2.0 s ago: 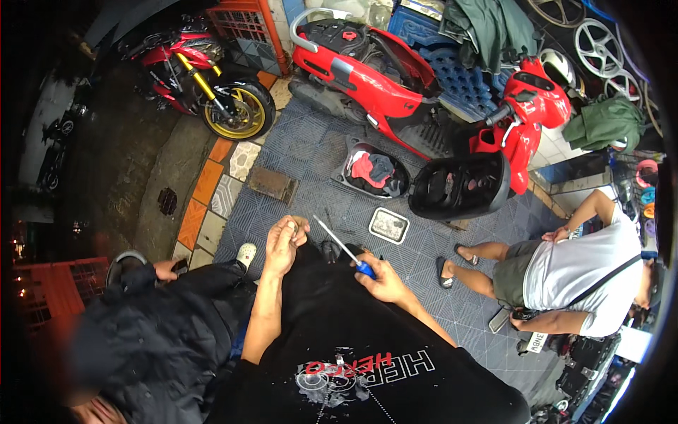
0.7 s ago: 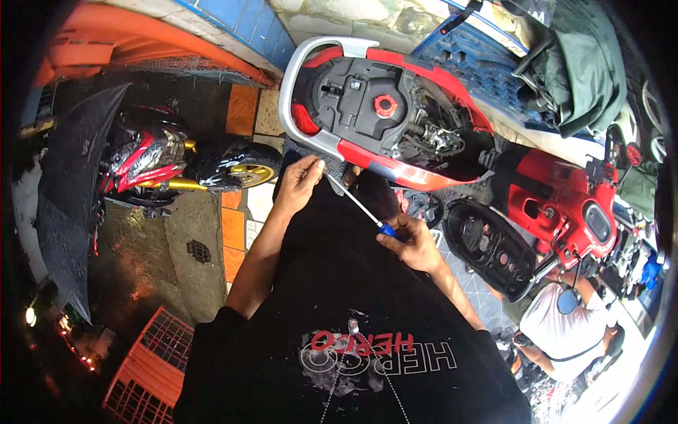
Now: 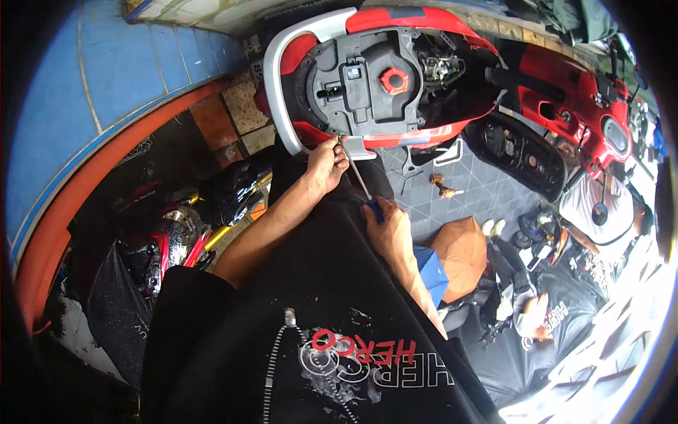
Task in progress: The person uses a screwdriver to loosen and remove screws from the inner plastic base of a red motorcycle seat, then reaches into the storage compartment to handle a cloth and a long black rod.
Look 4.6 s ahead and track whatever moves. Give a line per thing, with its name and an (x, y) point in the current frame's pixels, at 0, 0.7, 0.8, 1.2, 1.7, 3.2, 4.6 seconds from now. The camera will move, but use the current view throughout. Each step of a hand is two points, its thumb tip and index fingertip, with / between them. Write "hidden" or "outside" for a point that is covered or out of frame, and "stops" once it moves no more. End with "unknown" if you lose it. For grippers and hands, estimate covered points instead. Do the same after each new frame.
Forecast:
blue-handled screwdriver: (362, 184) (355, 172) (355, 171) (346, 181) (341, 180) (339, 182) (366, 188)
left hand: (335, 135)/(345, 137) (330, 135)/(342, 137) (330, 136)/(341, 137) (337, 148)/(346, 157) (338, 144)/(344, 154) (339, 139)/(349, 143) (335, 161)/(347, 163)
right hand: (365, 207)/(375, 196) (361, 204)/(369, 180) (359, 201)/(368, 176) (345, 201)/(359, 175) (336, 218)/(349, 200) (333, 207)/(348, 198) (376, 220)/(382, 202)

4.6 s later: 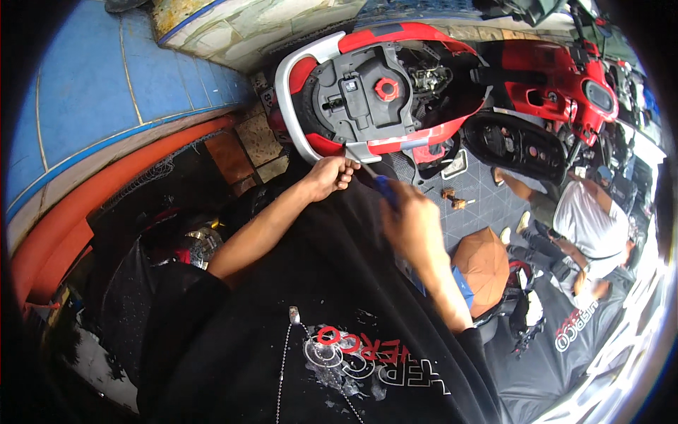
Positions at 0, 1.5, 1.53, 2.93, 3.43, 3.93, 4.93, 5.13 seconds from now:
blue-handled screwdriver: (374, 176) (415, 107) (412, 106) (323, 42) (312, 48) (308, 50) (314, 48) hidden
left hand: (346, 166)/(357, 167) (347, 116)/(341, 108) (345, 115)/(340, 108) (319, 72)/(317, 71) (323, 75)/(316, 74) (318, 75)/(318, 71) (317, 66)/(318, 68) (317, 65)/(318, 67)
right hand: (386, 204)/(391, 188) (460, 115)/(456, 98) (459, 115)/(455, 98) (334, 38)/(316, 25) (312, 42)/(301, 41) (296, 39)/(294, 23) (299, 31)/(295, 26) (298, 33)/(298, 27)

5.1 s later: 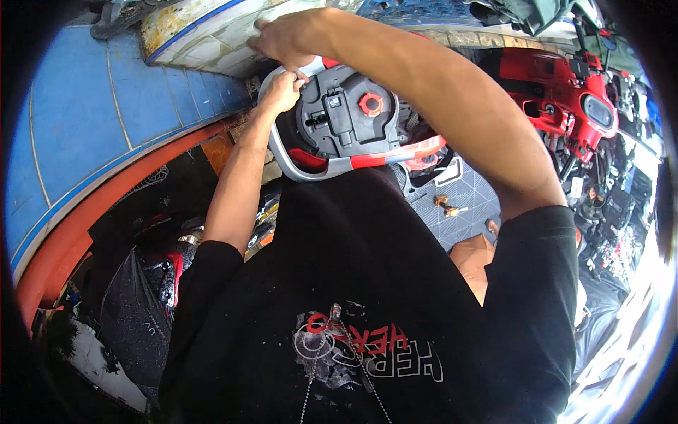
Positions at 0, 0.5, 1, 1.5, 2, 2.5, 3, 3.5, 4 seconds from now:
blue-handled screwdriver: hidden hidden hidden (302, 74) (418, 204) (438, 218) (441, 193) (363, 87) (354, 86)
left hand: (301, 80)/(302, 82) (302, 81)/(305, 82) (302, 81)/(308, 81) (309, 86)/(303, 83) (295, 109)/(281, 110) (290, 112)/(282, 102) (282, 141)/(269, 134) (301, 134)/(256, 133) (299, 141)/(263, 129)
right hand: (274, 57)/(274, 49) (277, 59)/(270, 52) (290, 61)/(281, 53) (314, 60)/(307, 47) (424, 233)/(421, 223) (434, 238)/(434, 231) (428, 216)/(429, 211) (335, 126)/(347, 124) (338, 123)/(347, 121)

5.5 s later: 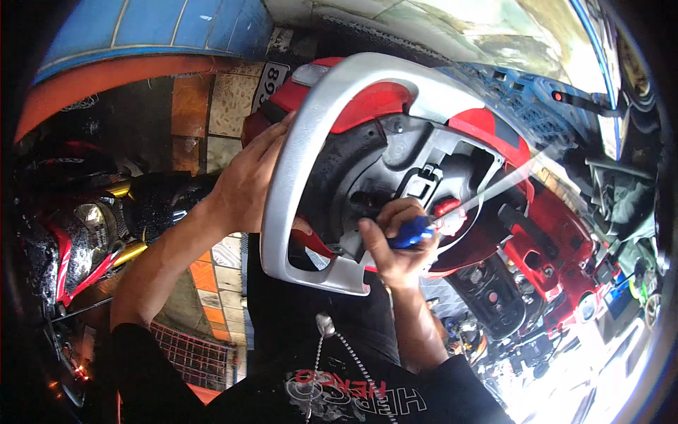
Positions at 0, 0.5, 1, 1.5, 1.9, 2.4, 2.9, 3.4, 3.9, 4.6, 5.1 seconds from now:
blue-handled screwdriver: (470, 202) (499, 215) (494, 215) (497, 204) (487, 202) (451, 235) (346, 302) (356, 319) (361, 319) stops
left hand: (306, 232)/(314, 141) (334, 247)/(356, 133) (334, 245)/(341, 142) (309, 229)/(291, 171) (303, 211)/(294, 188) (199, 225)/(197, 195) (290, 271)/(292, 262) (409, 212)/(411, 208) (406, 210)/(409, 206) (406, 209)/(409, 205) (413, 210)/(413, 208)
right hand: (367, 222)/(394, 230) (403, 225)/(416, 230) (417, 225)/(416, 227) (419, 202)/(419, 210) (424, 199)/(418, 205) (411, 257)/(398, 261) (339, 300)/(331, 299) (356, 318)/(347, 314) (362, 317)/(353, 315) stops

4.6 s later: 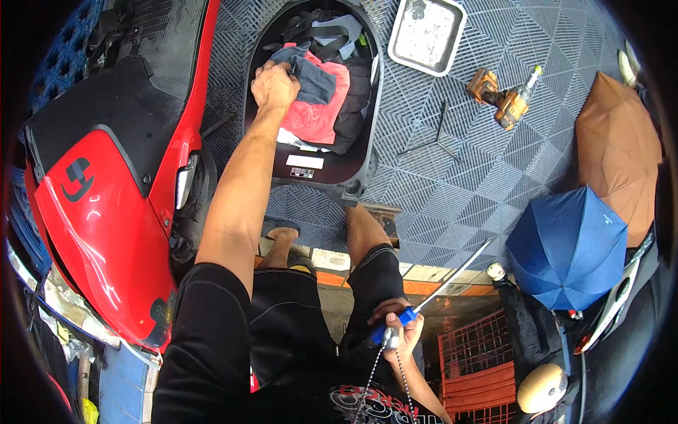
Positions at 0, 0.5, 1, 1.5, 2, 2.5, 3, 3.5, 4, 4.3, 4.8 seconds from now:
blue-handled screwdriver: (434, 294) (431, 294) (436, 293) (421, 290) (279, 350) outside outside (191, 404) (182, 390) (167, 394) (164, 387)
small dark screw: (291, 70) hidden hidden hidden (191, 300) (139, 411) (160, 405) (171, 361) (172, 337) (178, 330) (177, 333)
left hand: (290, 77)/(286, 68) (282, 68)/(283, 65) (289, 71)/(288, 67) (272, 68)/(275, 73) (183, 285)/(196, 287) (134, 405)/(136, 409) (157, 401)/(158, 402) (171, 356)/(170, 359) (175, 332)/(175, 341) (184, 328)/(182, 334) (181, 329)/(181, 334)
right hand: (389, 313)/(379, 317) (390, 311)/(380, 316) (391, 310)/(381, 315) (381, 310)/(377, 312) (302, 391)/(311, 371) outside outside (210, 421)/(198, 414) (198, 407)/(192, 403) (176, 407)/(177, 404) (174, 401)/(171, 396)

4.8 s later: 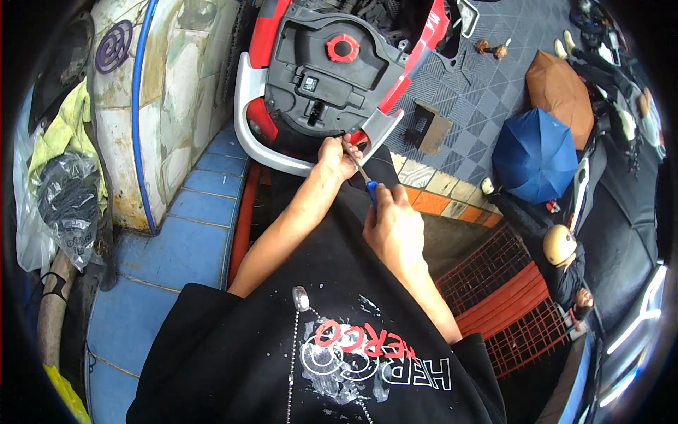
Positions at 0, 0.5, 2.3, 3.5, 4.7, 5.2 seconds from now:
blue-handled screwdriver: (366, 177) (361, 184) (374, 193) (418, 178) (279, 165) (271, 160)
left hand: (340, 137)/(348, 136) (355, 160)/(361, 167) (349, 157)/(349, 172) (341, 138)/(344, 110) (276, 118)/(280, 130) (277, 114)/(282, 127)
right hand: (375, 210)/(379, 189) (364, 221)/(373, 197) (386, 220)/(395, 203) (451, 202)/(444, 188) (294, 221)/(290, 183) (272, 208)/(272, 177)

